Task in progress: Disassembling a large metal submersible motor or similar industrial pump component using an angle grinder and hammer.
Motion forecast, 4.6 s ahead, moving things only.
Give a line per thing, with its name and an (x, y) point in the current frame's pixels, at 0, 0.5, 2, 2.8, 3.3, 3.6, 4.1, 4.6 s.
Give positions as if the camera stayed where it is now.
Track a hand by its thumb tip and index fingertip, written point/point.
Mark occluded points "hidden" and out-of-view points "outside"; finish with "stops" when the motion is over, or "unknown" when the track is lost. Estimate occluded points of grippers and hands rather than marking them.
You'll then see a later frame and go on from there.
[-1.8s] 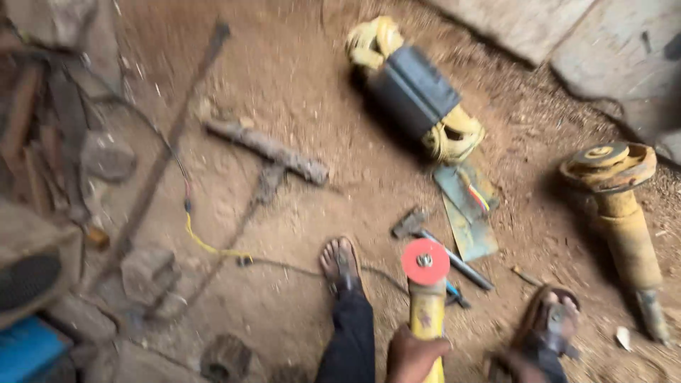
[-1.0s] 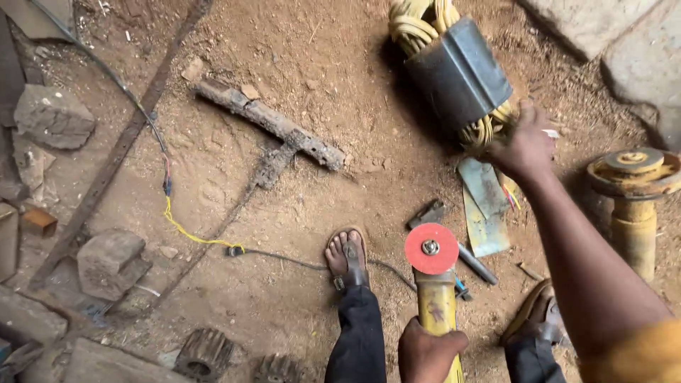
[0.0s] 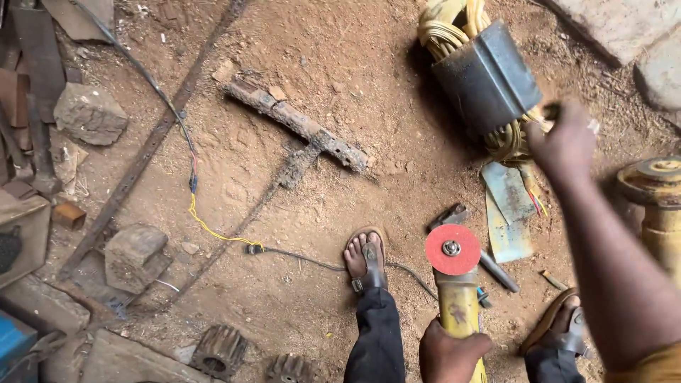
yellow angle grinder with red disc: (458, 303) (464, 300) (464, 297) (459, 297) (449, 290) (451, 295) (458, 299) (457, 298)
grey motor stator with yellow windings: (485, 79) (482, 69) (487, 56) (486, 59) (487, 73) (487, 82) stops
left hand: (485, 340)/(468, 331) (488, 334)/(467, 330) (488, 329)/(467, 325) (484, 330)/(462, 326) (471, 321)/(447, 316) (472, 322)/(448, 319) (479, 327)/(455, 321) (482, 328)/(470, 325)
right hand: (530, 124)/(549, 112) (488, 141)/(519, 121) (515, 131)/(513, 125) (518, 139)/(511, 141) (519, 171)/(515, 167) (535, 162)/(540, 156) (520, 178)/(506, 139) (521, 336)/(520, 317)

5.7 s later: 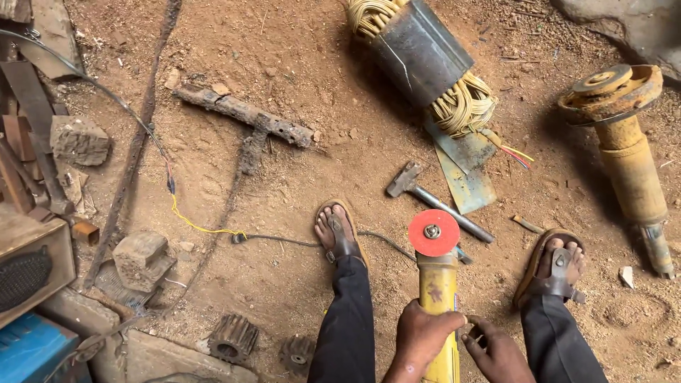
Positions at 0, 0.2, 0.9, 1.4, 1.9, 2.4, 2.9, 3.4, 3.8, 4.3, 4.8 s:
yellow angle grinder with red disc: (436, 289) (438, 290) (438, 286) (424, 267) (420, 281) (412, 277) (411, 279) (406, 275) (410, 276) (409, 278) (411, 269)
grey motor stator with yellow windings: (420, 55) (420, 55) (420, 55) (420, 55) (420, 55) (420, 55) (420, 55) (420, 55) (420, 55) (409, 67) (410, 54)
left hand: (460, 317)/(452, 317) (461, 317)/(452, 317) (459, 310)/(449, 309) (448, 296)/(438, 295) (441, 301)/(435, 303) (434, 299)/(430, 300) (425, 288)/(421, 288) (432, 305)/(429, 300) (436, 309)/(431, 306) (432, 310)/(428, 307) (436, 301)/(431, 298)
right hand: (466, 342)/(469, 320) (464, 343)/(465, 320) (463, 330)/(464, 312) (475, 257)/(482, 226) (457, 166)/(449, 115) (463, 171)/(464, 146) (362, 76)/(361, 38) (472, 176)/(466, 167) (464, 163)/(444, 148) (470, 141)/(436, 128) (470, 140)/(447, 123)

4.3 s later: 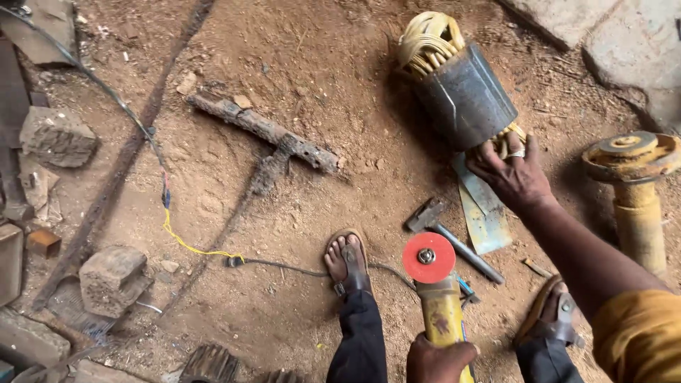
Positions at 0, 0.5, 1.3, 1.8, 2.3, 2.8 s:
yellow angle grinder with red disc: (439, 309) (443, 300) (438, 300) (446, 302) (459, 309) (498, 313)
grey motor stator with yellow windings: (464, 96) (465, 83) (485, 93) (477, 94) (455, 99) (455, 99)
left hand: (467, 345)/(459, 340) (474, 337)/(463, 332) (464, 326)/(455, 325) (471, 327)/(460, 326) (485, 346)/(472, 329) outside/(468, 354)
right hand: (501, 174)/(468, 157) (498, 172)/(477, 153) (498, 153)/(510, 113) (476, 159)/(491, 128) (491, 307)/(460, 310) (482, 350)/(495, 312)

